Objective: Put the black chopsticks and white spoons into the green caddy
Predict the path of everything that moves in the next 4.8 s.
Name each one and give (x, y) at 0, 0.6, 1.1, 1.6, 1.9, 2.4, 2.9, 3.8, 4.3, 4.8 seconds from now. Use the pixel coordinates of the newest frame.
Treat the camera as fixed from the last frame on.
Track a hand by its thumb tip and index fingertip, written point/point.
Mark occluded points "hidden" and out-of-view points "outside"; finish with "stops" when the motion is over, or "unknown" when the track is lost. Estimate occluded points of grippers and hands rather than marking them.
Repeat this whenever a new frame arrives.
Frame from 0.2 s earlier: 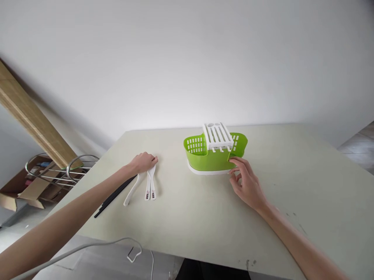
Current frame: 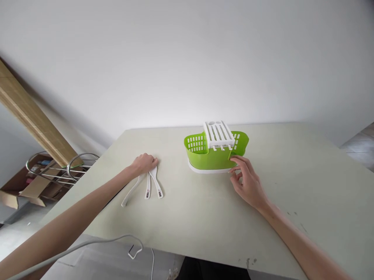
green utensil caddy: (216, 151) (216, 151) (216, 151) (216, 151) (216, 151) (217, 150) (167, 139) (156, 133) stops
bunch of white spoons: (147, 182) (149, 182) (150, 173) (149, 173) (146, 181) stops
left hand: (158, 159)/(152, 168) (138, 152)/(138, 158) (160, 191)/(164, 177) (154, 195)/(161, 178) (167, 188)/(176, 170) (221, 151)/(227, 138) (161, 133)/(159, 124) (207, 159)/(206, 167) stops
right hand: (234, 174)/(230, 161) (235, 175)/(230, 161) (235, 175)/(230, 161) (234, 174)/(229, 161) (234, 173)/(229, 161) (238, 174)/(234, 162) (237, 173)/(233, 163) (232, 176)/(226, 176) stops

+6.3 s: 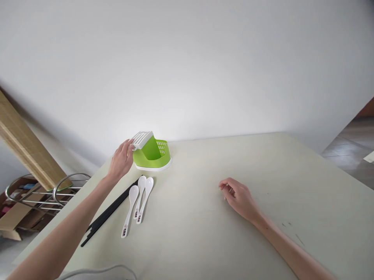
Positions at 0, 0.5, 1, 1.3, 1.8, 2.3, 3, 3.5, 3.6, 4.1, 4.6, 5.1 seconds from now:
green utensil caddy: (150, 153) (166, 151) (195, 153) (200, 154) (200, 154) (200, 154) (204, 153) (213, 153) stops
left hand: (132, 146)/(135, 140) (152, 142)/(154, 137) (184, 142)/(184, 137) (174, 149)/(171, 136) (114, 204)/(110, 202) (116, 216)/(112, 211) (114, 210)/(111, 209) (115, 209)/(111, 209) (115, 210)/(111, 209) (114, 208)/(110, 208) stops
right hand: (226, 189)/(221, 190) (226, 188)/(221, 190) (227, 188)/(222, 190) (227, 188)/(222, 189) (233, 186)/(227, 181) (226, 170)/(220, 153) (229, 173)/(220, 155) (236, 173)/(230, 153) (236, 173)/(230, 153) (250, 183)/(251, 165) (254, 181)/(254, 170) (255, 181)/(255, 172)

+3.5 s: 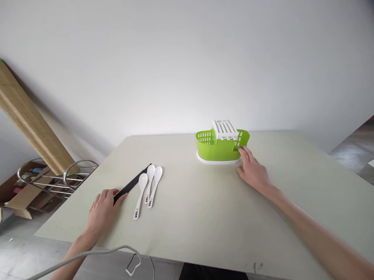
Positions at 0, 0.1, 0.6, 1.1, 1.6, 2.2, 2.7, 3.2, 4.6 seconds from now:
right hand: (242, 166)/(238, 147) (242, 166)/(238, 146) (255, 176)/(258, 159) (259, 174)/(261, 164) (261, 174)/(261, 166) stops

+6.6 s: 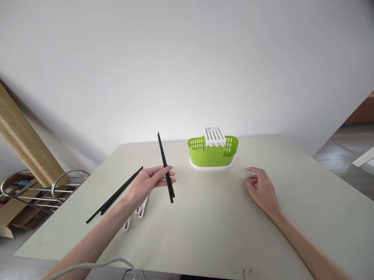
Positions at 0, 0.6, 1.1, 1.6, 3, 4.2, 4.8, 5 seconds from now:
green utensil caddy: (212, 152) (212, 152) (217, 159) stops
pair of black chopsticks: (166, 168) (176, 177) (174, 179) (188, 175) (176, 156) (191, 137) (191, 140) (191, 141)
left hand: (170, 168)/(173, 170) (180, 176)/(183, 178) (177, 177)/(180, 178) (192, 175)/(195, 177) (173, 150)/(173, 152) (193, 137)/(190, 141) (193, 138)/(189, 141) (177, 138)/(174, 141)
right hand: (248, 179)/(246, 170) (231, 174)/(225, 159) (233, 179)/(230, 166) (204, 199)/(195, 204) (229, 218)/(218, 215) (230, 227)/(219, 224) stops

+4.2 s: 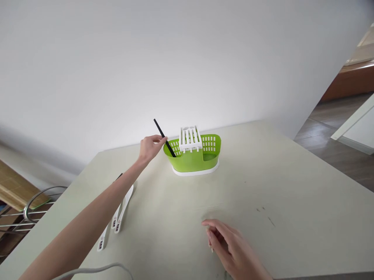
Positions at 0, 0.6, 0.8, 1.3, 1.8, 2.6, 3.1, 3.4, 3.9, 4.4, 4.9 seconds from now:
pair of black chopsticks: (82, 219) (82, 219) (82, 219) (82, 219) (82, 219) (88, 214) (89, 213) (91, 209) (92, 195) (125, 198) (159, 214)
left hand: (168, 138)/(166, 143) (167, 140)/(165, 142) (148, 142)/(148, 145) (96, 203)/(93, 205) (95, 209)/(94, 211) (97, 206)/(95, 209) (100, 204)/(97, 207) (98, 202)/(97, 204) (95, 196)/(94, 201) (139, 182)/(145, 181) (174, 206)/(177, 206)
right hand: (209, 234)/(200, 229) (207, 232)/(200, 230) (207, 233)/(200, 231) (209, 237)/(203, 233) (209, 236)/(204, 234) (210, 238)/(205, 234) (209, 238)/(205, 234) (209, 235)/(205, 234) (207, 233)/(203, 233) (184, 244)/(179, 225) (199, 222)/(196, 230)

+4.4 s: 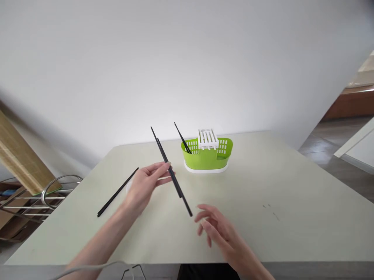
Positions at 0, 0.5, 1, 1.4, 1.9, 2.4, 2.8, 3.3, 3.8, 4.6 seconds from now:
pair of black chopsticks: (171, 170) (195, 182) (196, 187) (161, 137) (175, 134) (183, 138) stops
pair of black chopsticks: (118, 192) (118, 192) (118, 192) (118, 192) (118, 192) (118, 192) (118, 192) (118, 192) (127, 178) (140, 165)
left hand: (172, 164)/(172, 167) (203, 183)/(202, 187) (197, 182)/(196, 185) (155, 131)/(154, 135) (176, 129)/(170, 133) (188, 137)/(180, 140) (172, 135)/(167, 139) (118, 194)/(113, 193) (115, 192)/(115, 193) (193, 127)/(190, 136)
right hand: (206, 219)/(197, 208) (221, 199)/(215, 210) (220, 206)/(213, 218) (228, 207)/(222, 215) (232, 214)/(229, 222) (233, 214)/(228, 221) (233, 215)/(229, 223) (231, 219)/(229, 225) (231, 216)/(230, 222) (231, 216)/(228, 222)

